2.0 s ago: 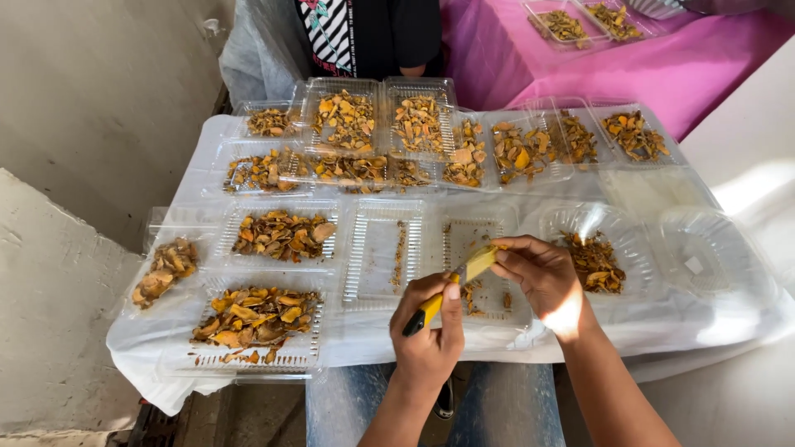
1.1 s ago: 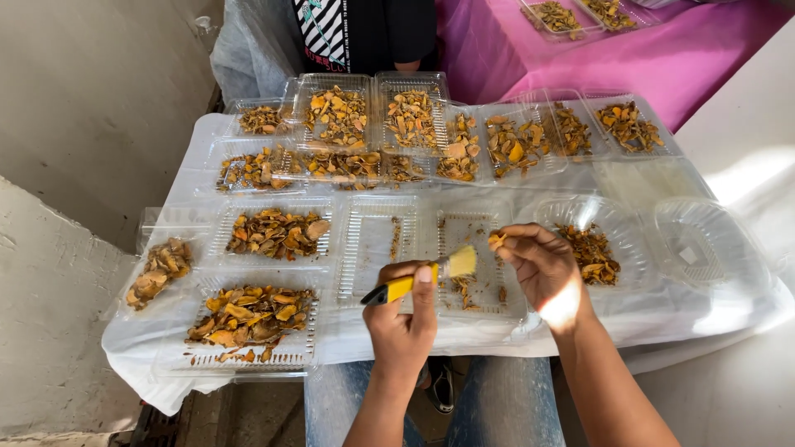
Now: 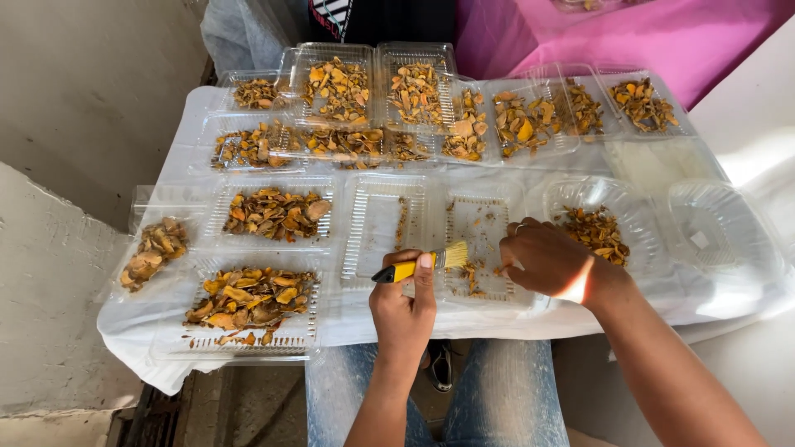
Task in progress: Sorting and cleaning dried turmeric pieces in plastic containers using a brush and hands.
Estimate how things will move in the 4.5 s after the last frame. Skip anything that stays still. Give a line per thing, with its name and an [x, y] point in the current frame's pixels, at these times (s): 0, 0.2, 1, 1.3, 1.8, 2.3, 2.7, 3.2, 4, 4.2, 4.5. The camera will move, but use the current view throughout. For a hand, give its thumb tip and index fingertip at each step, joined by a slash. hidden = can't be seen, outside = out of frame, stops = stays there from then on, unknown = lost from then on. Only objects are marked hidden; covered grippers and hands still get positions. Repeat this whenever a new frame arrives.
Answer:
yellow-handled paintbrush: [420, 264] [420, 264] [420, 266] [419, 266] [419, 267] [415, 268] [405, 269] [396, 270] [395, 271] [399, 265] [440, 253]
pinch of turmeric bits: hidden hidden hidden hidden hidden hidden [467, 259] [471, 265] [479, 241] [482, 233] [497, 217]
left hand: [423, 258]/[422, 259] [426, 263]/[424, 260] [425, 266]/[423, 264] [425, 265]/[424, 263] [424, 266]/[424, 264] [418, 268]/[417, 263] [407, 270]/[408, 265] [398, 272]/[398, 265] [399, 274]/[398, 269] [402, 269]/[402, 263] [439, 250]/[441, 246]
right hand: [513, 272]/[515, 274] [518, 255]/[506, 259] [500, 245]/[504, 253] [502, 221]/[474, 203] [488, 227]/[451, 210] [514, 260]/[483, 250] [488, 243]/[471, 233] [466, 282]/[456, 259] [470, 266]/[464, 264] [485, 240]/[479, 223] [507, 221]/[501, 209]

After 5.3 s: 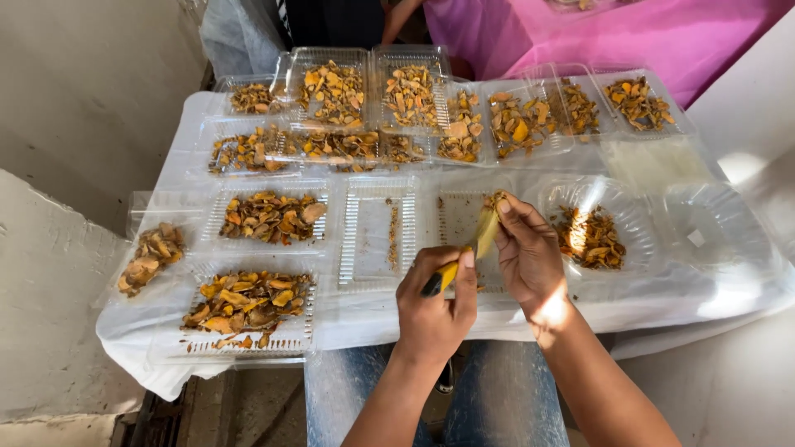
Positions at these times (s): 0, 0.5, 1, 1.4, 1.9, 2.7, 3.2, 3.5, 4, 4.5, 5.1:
yellow-handled paintbrush: [460, 258] [404, 267] [390, 269] [389, 270] [390, 269] [390, 272] [391, 272] [392, 271] [391, 271] [411, 272] [442, 274]
pinch of turmeric bits: hidden hidden hidden hidden [473, 270] [468, 276] [470, 278] [468, 281] [465, 283] [487, 239] [503, 230]
left hand: [466, 255]/[467, 255] [408, 265]/[407, 262] [395, 269]/[391, 262] [393, 270]/[391, 263] [390, 264]/[387, 262] [392, 266]/[389, 263] [392, 266]/[390, 265] [393, 266]/[390, 264] [396, 266]/[392, 264] [408, 278]/[408, 270] [445, 282]/[441, 274]
right hand: [506, 207]/[503, 197] [602, 234]/[609, 238] [471, 222]/[444, 198] [465, 225]/[443, 208] [489, 261]/[474, 244] [471, 289]/[456, 273] [478, 276]/[466, 274] [471, 291]/[460, 281] [470, 284]/[464, 287] [491, 238]/[485, 228] [505, 235]/[498, 220]

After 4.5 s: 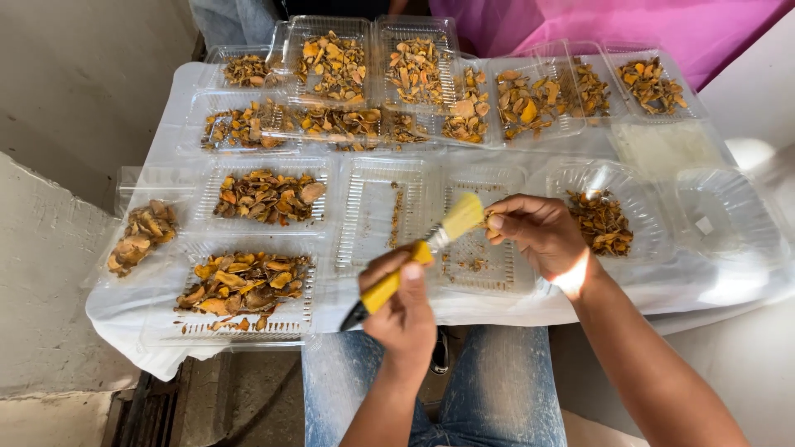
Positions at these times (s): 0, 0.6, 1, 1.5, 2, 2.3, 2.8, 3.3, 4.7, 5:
yellow-handled paintbrush: [415, 258] [448, 260] [402, 259] [400, 260] [409, 261] [397, 266] [429, 267] [401, 261] [378, 264] [390, 268]
pinch of turmeric bits: [492, 225] [509, 216] hidden hidden hidden hidden hidden hidden hidden hidden
tiny turmeric fragment: hidden hidden hidden hidden hidden [479, 216] [506, 225] hidden hidden hidden
left hand: [412, 264]/[412, 255] [451, 269]/[447, 261] [407, 260]/[404, 255] [403, 257]/[401, 255] [413, 257]/[409, 258] [393, 277]/[386, 266] [435, 270]/[433, 259] [405, 261]/[404, 259] [382, 267]/[382, 261] [393, 272]/[393, 265]
right hand: [496, 223]/[490, 213] [512, 221]/[505, 205] [616, 221]/[611, 220] [483, 269]/[483, 250] [484, 267]/[488, 270] [484, 224]/[481, 218] [515, 234]/[505, 229] [570, 251]/[544, 215] [587, 220]/[588, 206] [629, 223]/[619, 202]

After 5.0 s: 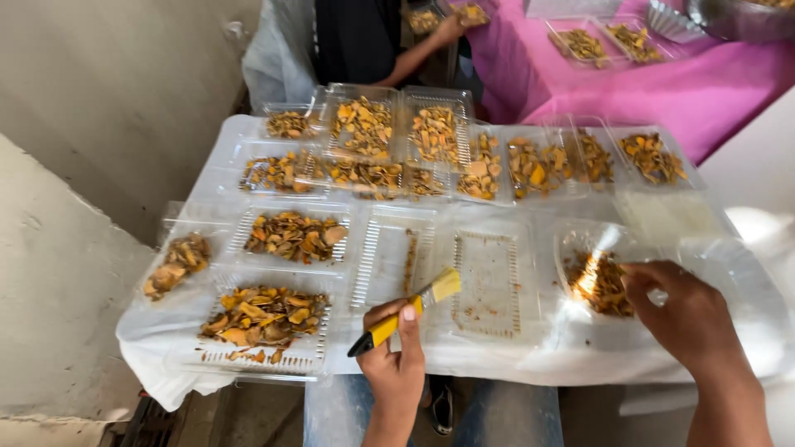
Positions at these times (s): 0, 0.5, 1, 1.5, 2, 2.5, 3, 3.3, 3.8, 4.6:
yellow-handled paintbrush: [406, 312] [406, 317] [418, 319] [421, 319] [461, 319] [443, 307] [411, 314] [352, 378] [374, 407] [399, 391]
nearly empty clear clamshell container: [443, 276] [443, 276] [443, 276] [443, 276] [443, 276] [443, 276] [443, 276] [443, 276] [449, 294] [448, 280]
left hand: [409, 315]/[409, 309] [410, 321]/[410, 313] [423, 324]/[420, 314] [428, 324]/[422, 313] [461, 337]/[453, 322] [450, 310]/[447, 303] [415, 320]/[409, 310] [343, 377]/[350, 368] [391, 361]/[407, 356] [411, 341]/[420, 344]
right hand: [635, 287]/[626, 265] [588, 318]/[592, 315] [513, 309]/[510, 299] [496, 311]/[501, 319] [525, 273]/[519, 278] [621, 278]/[615, 275] [557, 307]/[531, 267] [499, 349]/[493, 333] [502, 367]/[493, 357] [473, 335]/[460, 326]

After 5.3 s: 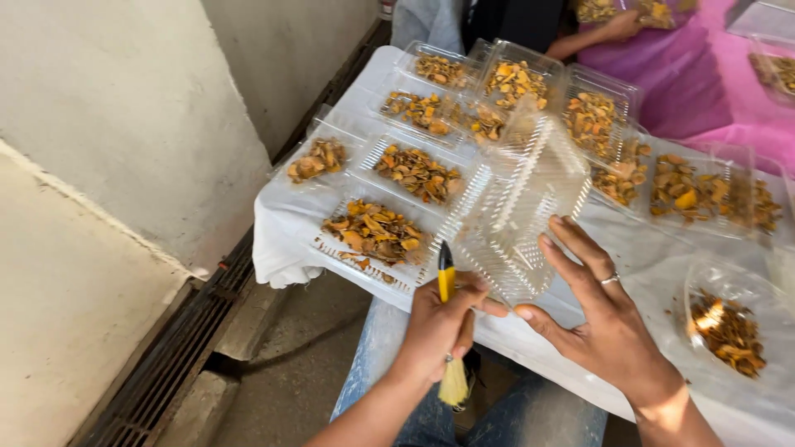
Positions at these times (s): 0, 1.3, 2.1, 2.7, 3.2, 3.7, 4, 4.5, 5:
yellow-handled paintbrush: [450, 325] [334, 159] [361, 145] [316, 150] [285, 127] [249, 160] [255, 170] [240, 192] [198, 205]
nearly empty clear clamshell container: [497, 217] [409, 79] [416, 75] [365, 85] [325, 52] [295, 81] [292, 97] [278, 119] [241, 125]
clear clamshell container full of turmeric slices: [396, 205] [396, 205] [396, 205] [396, 205] [396, 205] [429, 228] [473, 255] [518, 279] [539, 268]
left hand: [480, 286]/[488, 292] [352, 120]/[361, 127] [379, 110]/[375, 115] [338, 103]/[347, 130] [301, 85]/[293, 102] [264, 112]/[243, 129] [265, 126]/[249, 140] [250, 147]/[235, 153] [205, 160]/[198, 163]
right hand: [522, 312]/[542, 242] [519, 138]/[503, 121] [492, 156]/[528, 110] outside [613, 250]/[609, 218] [470, 305]/[463, 270] [497, 335]/[497, 304] [526, 362]/[533, 328] [538, 348]/[532, 277]

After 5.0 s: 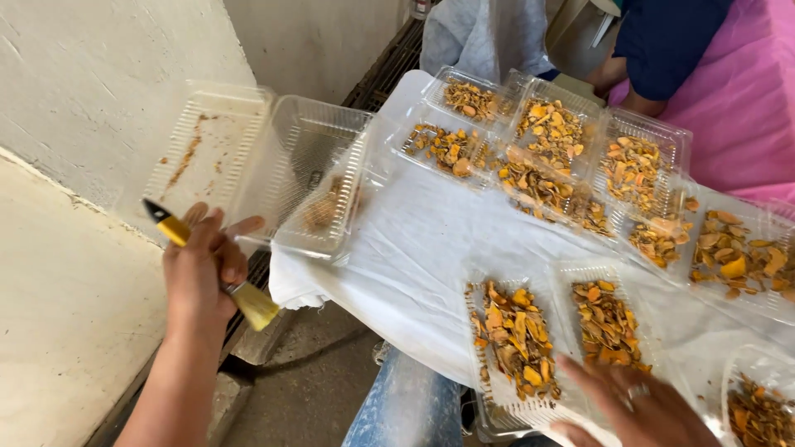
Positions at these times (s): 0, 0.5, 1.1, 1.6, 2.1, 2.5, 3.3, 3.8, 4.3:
yellow-handled paintbrush: [210, 263] [124, 332] [307, 303] [303, 315] [451, 405] [440, 332] [621, 387] [585, 362] [594, 372]
nearly empty clear clamshell container: [258, 170] [173, 231] [351, 237] [381, 236] [384, 215] stops
clear clamshell container full of turmeric slices: [563, 338] [566, 342] [566, 342] [566, 342] [566, 342] [575, 341] [593, 326] stops
small clear packet of turmeric slices: [330, 206] [341, 204] [376, 213] [352, 192] stops
left hand: [219, 217]/[212, 218] [120, 274]/[116, 267] [315, 256]/[306, 236] [326, 270]/[333, 290] [489, 409]/[460, 400] [470, 339]/[464, 302] [657, 417]/[733, 442] [603, 410]/[633, 385] [516, 373]/[542, 349]
right hand: [555, 429]/[555, 348] [387, 241]/[335, 189] [414, 215]/[366, 184] [438, 253]/[396, 218] outside/[602, 415] [588, 446]/[589, 427] outside outside outside

